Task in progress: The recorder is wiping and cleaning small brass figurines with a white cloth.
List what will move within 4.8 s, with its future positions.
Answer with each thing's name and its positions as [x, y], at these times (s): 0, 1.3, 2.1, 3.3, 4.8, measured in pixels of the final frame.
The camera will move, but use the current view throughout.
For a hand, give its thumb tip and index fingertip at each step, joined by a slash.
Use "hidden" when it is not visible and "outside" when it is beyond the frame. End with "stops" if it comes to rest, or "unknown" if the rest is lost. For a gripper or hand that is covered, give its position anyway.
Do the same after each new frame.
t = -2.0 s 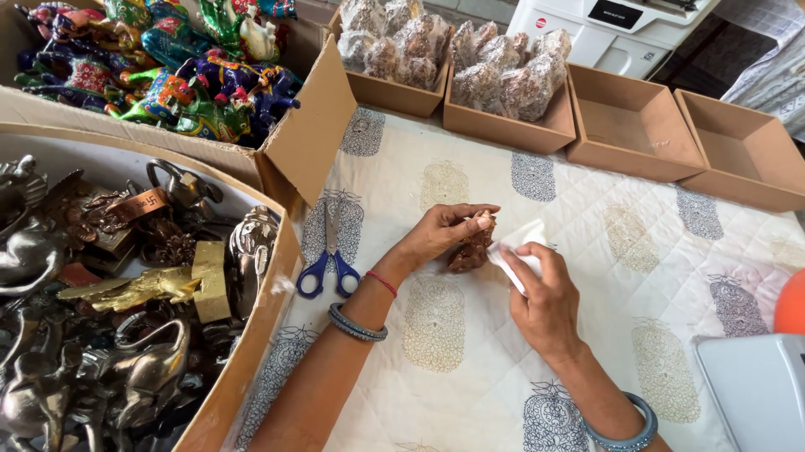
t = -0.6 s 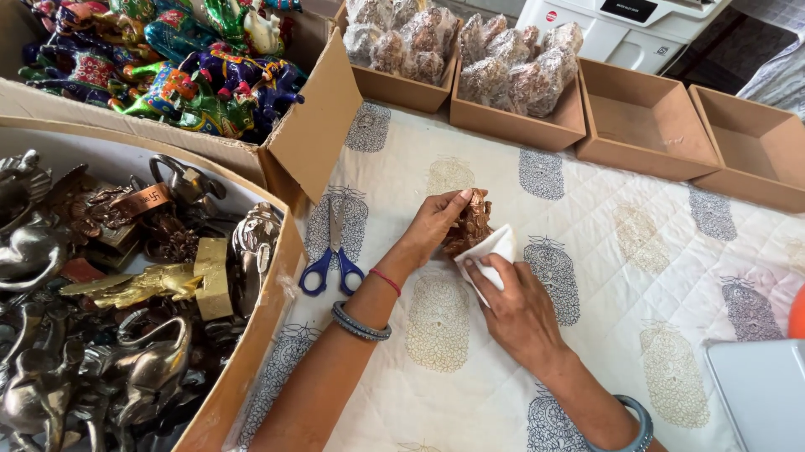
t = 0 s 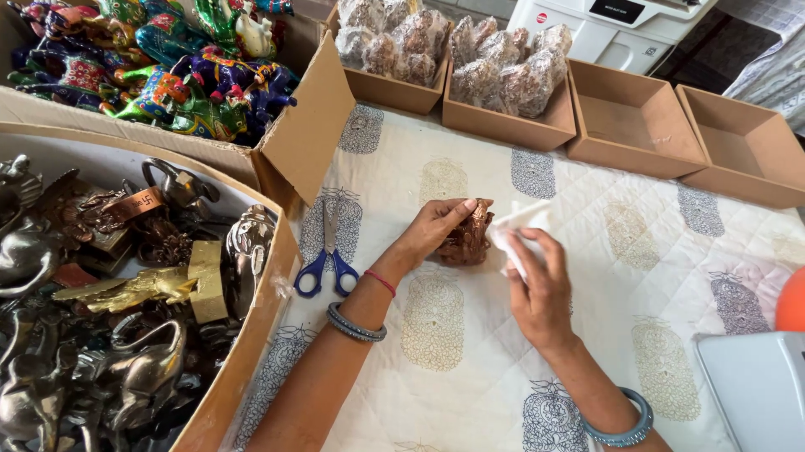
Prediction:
white cloth: [519, 231] [506, 244] [455, 276] [488, 249] [487, 267]
left hand: [473, 202]/[489, 209] [456, 190]/[478, 209] [460, 191]/[484, 209] [482, 209]/[494, 201] [482, 208]/[494, 200]
right hand: [509, 264]/[504, 234] [506, 277]/[497, 247] [455, 311]/[437, 294] [501, 279]/[471, 249] [495, 292]/[475, 276]

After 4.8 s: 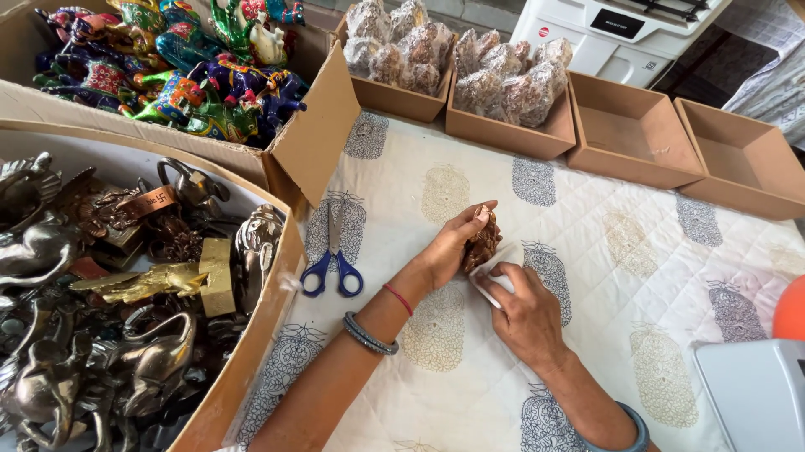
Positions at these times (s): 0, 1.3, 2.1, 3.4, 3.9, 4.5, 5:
white cloth: [492, 272] [510, 246] [524, 262] [509, 256] [530, 247] [519, 265] [541, 245]
left hand: [488, 214]/[500, 207] [509, 222]/[483, 222] [498, 214]/[483, 218] [494, 211]/[479, 214] [483, 203]/[477, 209] [500, 218]/[483, 220] [496, 216]/[479, 221]
right hand: [499, 298]/[479, 281] [507, 276]/[501, 241] [528, 281]/[514, 264] [510, 287]/[491, 257] [532, 257]/[533, 228] [513, 281]/[509, 253] [536, 278]/[527, 254]

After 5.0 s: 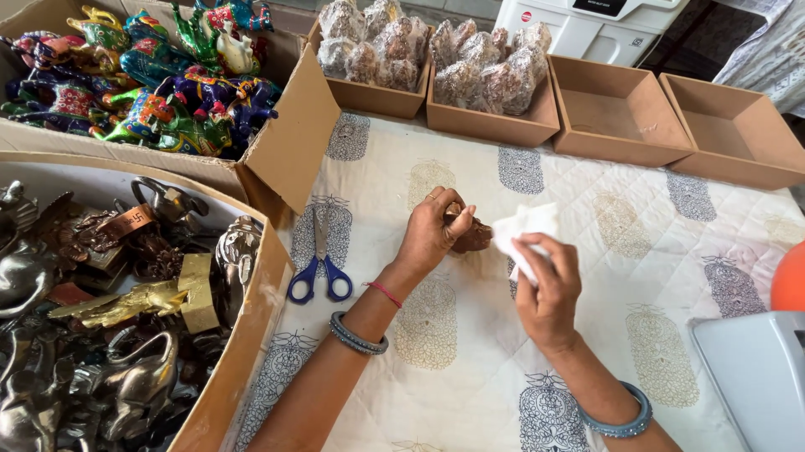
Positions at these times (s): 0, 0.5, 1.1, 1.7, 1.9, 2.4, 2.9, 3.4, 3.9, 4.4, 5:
small copper-brown figurine: [468, 234] [473, 241] [462, 223] [471, 229] [473, 233] [471, 236] [480, 240] [479, 246] [475, 250] [477, 242] [481, 246]
white cloth: [523, 234] [501, 240] [511, 242] [503, 254] [500, 260] [515, 248] [503, 253] [503, 262] stops
left hand: [476, 208]/[461, 214] [490, 224]/[473, 222] [455, 192]/[452, 205] [474, 203]/[460, 209] [479, 207]/[464, 212] [484, 217]/[467, 217] [501, 235]/[481, 222] [496, 236]/[480, 227] [494, 239]/[479, 230] [499, 241]/[485, 223] [496, 230]/[489, 216]
right hand: [521, 266]/[510, 244] [515, 262]/[500, 242] [518, 247]/[509, 225] [503, 261]/[496, 236] [504, 268]/[494, 244] [517, 266]/[509, 249] [514, 265]/[500, 255] [506, 265]/[496, 255] [503, 267]/[491, 248] [503, 270]/[494, 253] [503, 268]/[496, 247]

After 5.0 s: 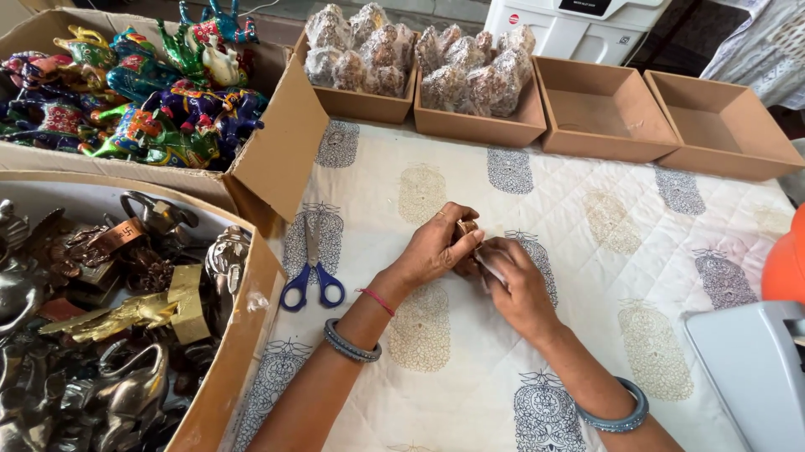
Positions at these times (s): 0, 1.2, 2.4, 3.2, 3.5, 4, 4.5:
white cloth: [489, 265] [491, 233] [479, 224] [498, 226] [507, 240] [489, 239] [494, 246]
left hand: [482, 231]/[475, 218] [470, 220]/[476, 194] [469, 257]/[467, 245] [460, 256]/[468, 240] [460, 258]/[474, 236] [458, 258]/[469, 212] [460, 256]/[470, 218]
right hand: [492, 269]/[483, 248] [493, 267]/[472, 254] [491, 255]/[482, 219] [492, 264]/[474, 239] [510, 258]/[500, 240] [493, 271]/[480, 252] [498, 275]/[488, 263]

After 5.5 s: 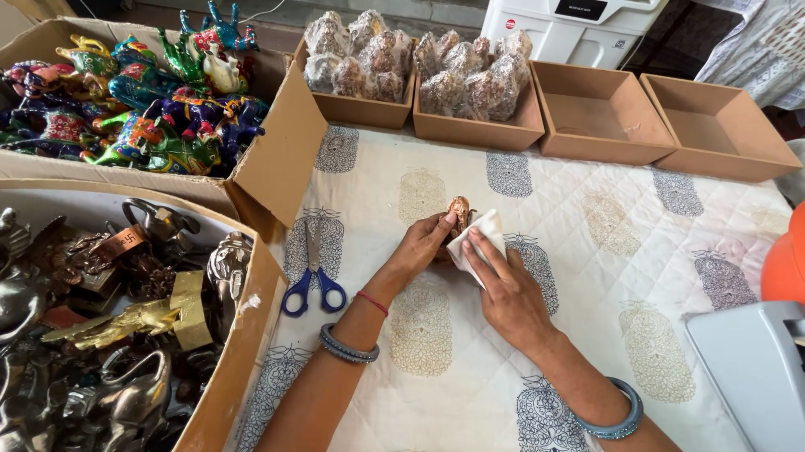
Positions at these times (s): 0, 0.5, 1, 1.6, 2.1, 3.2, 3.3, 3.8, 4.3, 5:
small copper-brown figurine: [454, 227] [456, 236] [462, 242] [470, 240] [475, 248] stops
white cloth: [478, 242] [484, 260] [487, 251] [494, 234] [489, 255] [492, 223] [494, 230] [495, 241] [513, 234] [501, 252]
left hand: [451, 213]/[468, 223] [452, 215]/[467, 223] [455, 220]/[473, 227] [459, 225]/[478, 216] [470, 231]/[484, 254] [465, 230]/[473, 268] [468, 233]/[478, 266] [462, 222]/[474, 258] [452, 217]/[484, 246] [464, 222]/[476, 260]
right hand: [486, 283]/[465, 243] [484, 288]/[474, 281] [489, 281]/[482, 241] [489, 272]/[475, 240] [485, 280]/[476, 258] [502, 250]/[483, 224] [508, 252]/[489, 223] [499, 270]/[485, 233] [516, 265]/[503, 237] [504, 261]/[491, 232]

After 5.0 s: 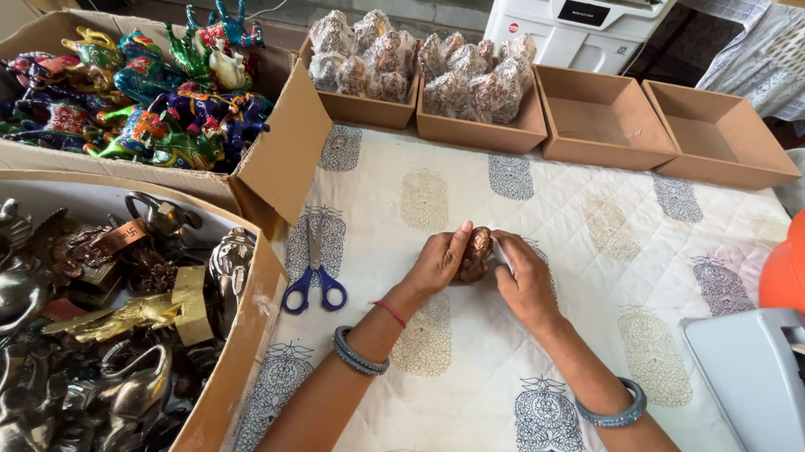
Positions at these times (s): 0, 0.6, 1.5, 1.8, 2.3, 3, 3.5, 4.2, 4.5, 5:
small copper-brown figurine: [474, 255] [469, 256] [435, 235] [434, 234] [463, 254] [464, 252] [459, 259] [468, 268] [458, 254] [462, 263]
white cloth: [502, 254] [495, 275] [480, 248] [462, 262] [476, 276] [481, 255] [483, 252] [491, 260] [480, 264] [486, 261]
left hand: [466, 223]/[476, 261] [463, 220]/[473, 231] [440, 202]/[439, 211] [435, 205]/[435, 209] [487, 243]/[473, 220] [464, 219]/[483, 215] [464, 224]/[479, 212] [490, 245]/[504, 240] [461, 218]/[476, 218] [474, 229]/[486, 220]
right hand: [504, 263]/[492, 234] [494, 275]/[479, 252] [476, 289]/[462, 256] [465, 289]/[446, 273] [479, 287]/[468, 263] [491, 283]/[479, 247] [493, 278]/[482, 243] [502, 276]/[484, 248] [490, 287]/[476, 256] [492, 282]/[478, 270]

